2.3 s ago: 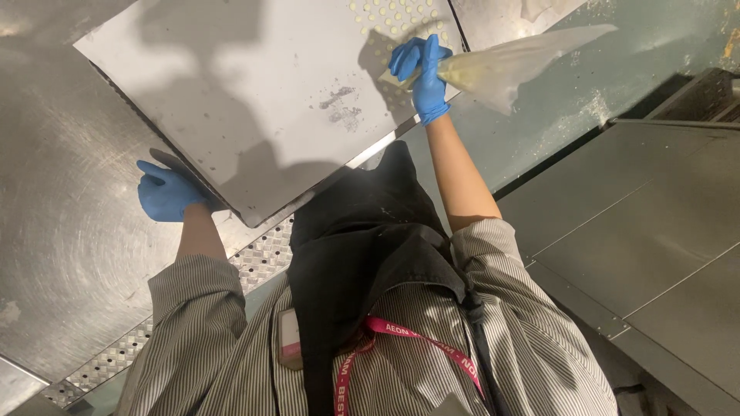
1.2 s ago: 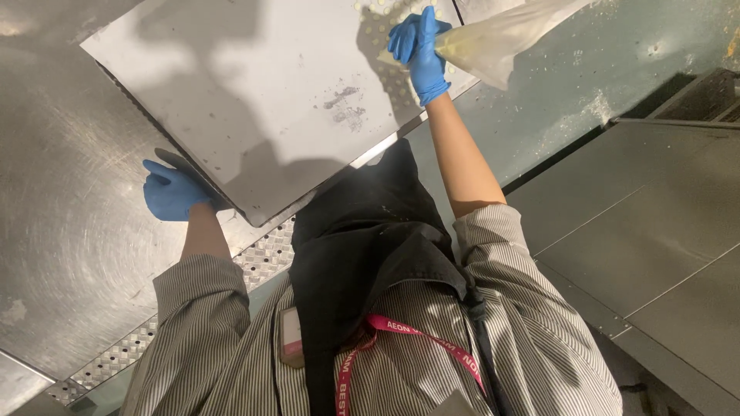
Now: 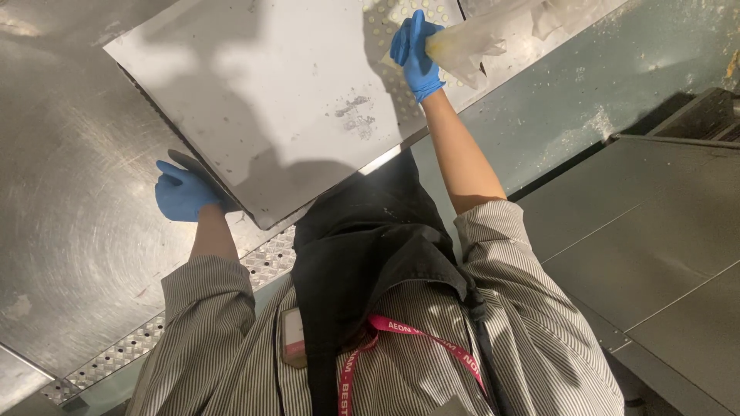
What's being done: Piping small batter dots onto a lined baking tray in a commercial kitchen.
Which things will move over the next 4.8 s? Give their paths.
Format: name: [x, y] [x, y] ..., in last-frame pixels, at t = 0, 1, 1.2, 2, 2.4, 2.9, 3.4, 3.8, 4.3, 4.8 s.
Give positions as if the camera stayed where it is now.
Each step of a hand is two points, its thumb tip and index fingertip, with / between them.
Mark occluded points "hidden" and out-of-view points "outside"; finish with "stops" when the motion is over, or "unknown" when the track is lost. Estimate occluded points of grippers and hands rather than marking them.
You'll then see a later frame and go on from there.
clear piping bag of pale yellow batter: [456, 44] [451, 29] [453, 27] [444, 15] [450, 0] [445, 3] outside outside stops
right hand: [420, 14]/[408, 49] outside/[408, 36] outside/[407, 33] outside/[405, 24] outside/[401, 6] outside/[406, 13] outside/[401, 2] outside/[404, 0] outside outside

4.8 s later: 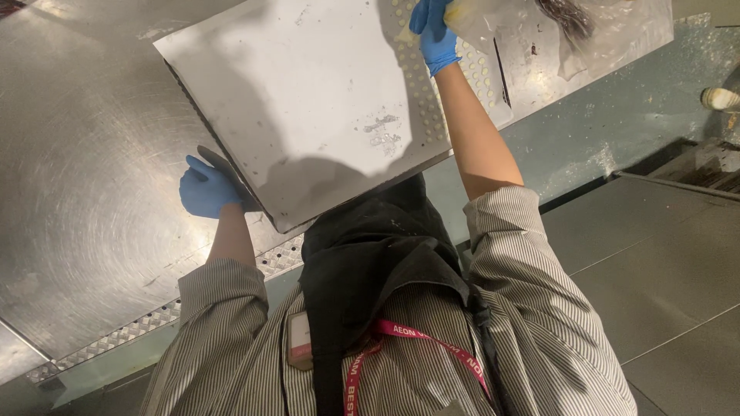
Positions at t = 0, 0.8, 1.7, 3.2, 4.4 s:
clear piping bag of pale yellow batter: [464, 13] [468, 4] [488, 21] outside outside
left hand: [190, 157]/[210, 180] [195, 156]/[215, 179] [195, 150]/[213, 170] [201, 169]/[224, 183] [202, 170]/[226, 182]
right hand: outside/[425, 16] outside/[431, 8] outside/[511, 11] outside outside

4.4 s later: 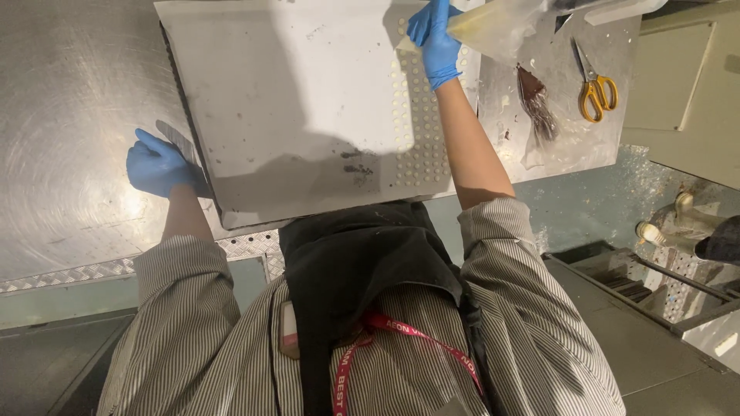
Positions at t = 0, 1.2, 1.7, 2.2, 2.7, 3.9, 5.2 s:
clear piping bag of pale yellow batter: [479, 23] [465, 19] [491, 9] [469, 12] hidden [467, 18] [470, 32]
right hand: outside/[427, 28] outside/[419, 20] outside/[439, 6] outside/[424, 11] unknown

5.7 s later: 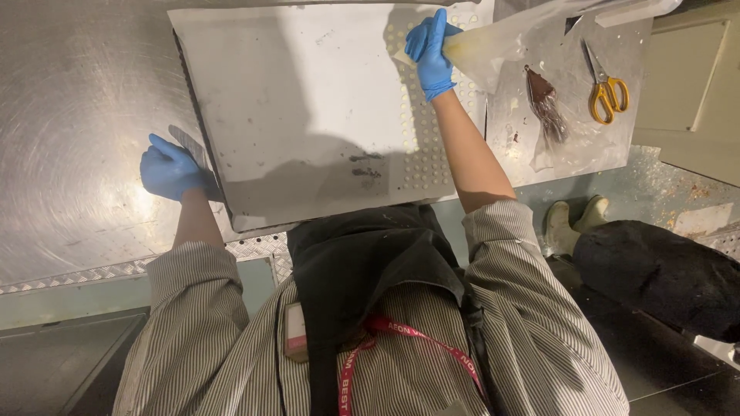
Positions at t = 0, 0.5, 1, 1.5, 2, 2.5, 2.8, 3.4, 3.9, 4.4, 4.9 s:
clear piping bag of pale yellow batter: [474, 46] [478, 42] [474, 59] [482, 54] [475, 73] [475, 71] [485, 81] [474, 86] [482, 100] [475, 103] [484, 112]
right hand: [442, 14]/[421, 48] [442, 11]/[422, 44] [436, 27]/[419, 60] [445, 22]/[423, 54] [437, 38]/[419, 71] [438, 37]/[419, 72] [449, 46]/[426, 82] [437, 51]/[422, 82] [450, 63]/[428, 98] [439, 67]/[421, 98] [449, 77]/[428, 110]

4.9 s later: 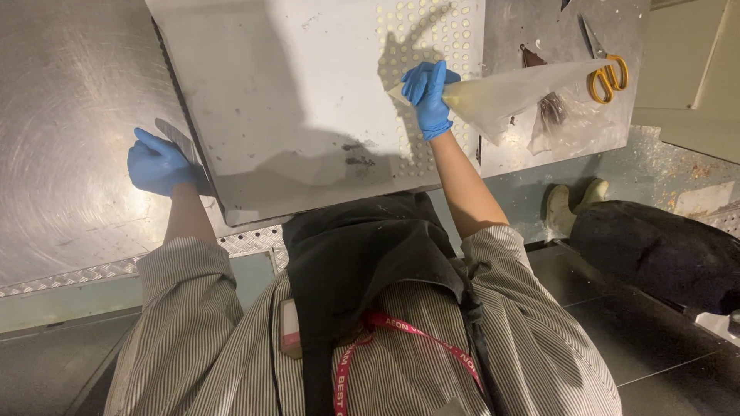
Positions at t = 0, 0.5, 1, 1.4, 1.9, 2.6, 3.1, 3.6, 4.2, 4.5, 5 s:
clear piping bag of pale yellow batter: [480, 97] [472, 104] [486, 110] [470, 116] [484, 119] [466, 124] [474, 135] [464, 130] [467, 140] [464, 139] [478, 144]
right hand: [443, 61]/[422, 96] [434, 64]/[416, 96] [453, 72]/[424, 106] [434, 78]/[416, 109] [451, 82]/[422, 113] [430, 86]/[413, 117] [440, 96]/[417, 126] [427, 91]/[412, 120] [435, 101]/[411, 122] [430, 100]/[412, 126] [447, 111]/[418, 136]

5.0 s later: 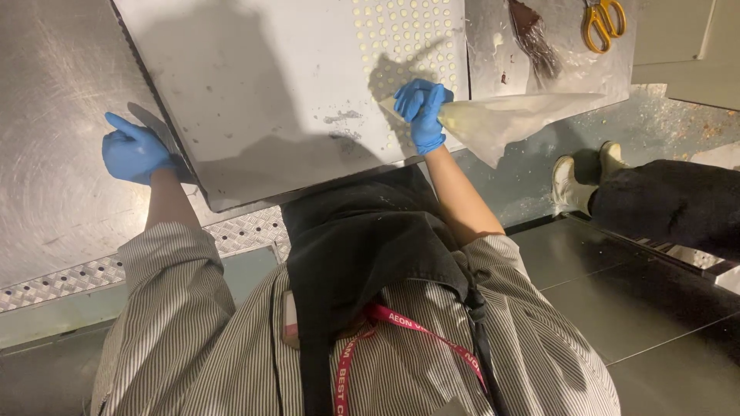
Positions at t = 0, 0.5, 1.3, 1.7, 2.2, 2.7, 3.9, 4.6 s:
clear piping bag of pale yellow batter: [474, 120] [462, 124] [462, 138] [462, 138] [467, 149] [467, 149] [469, 158] [472, 157]
right hand: [440, 86]/[411, 115] [423, 87]/[407, 112] [430, 105]/[408, 129] [428, 102]/[408, 122] [434, 114]/[411, 137] [435, 114]/[411, 137] [442, 122]/[415, 145] [439, 122]/[413, 145]

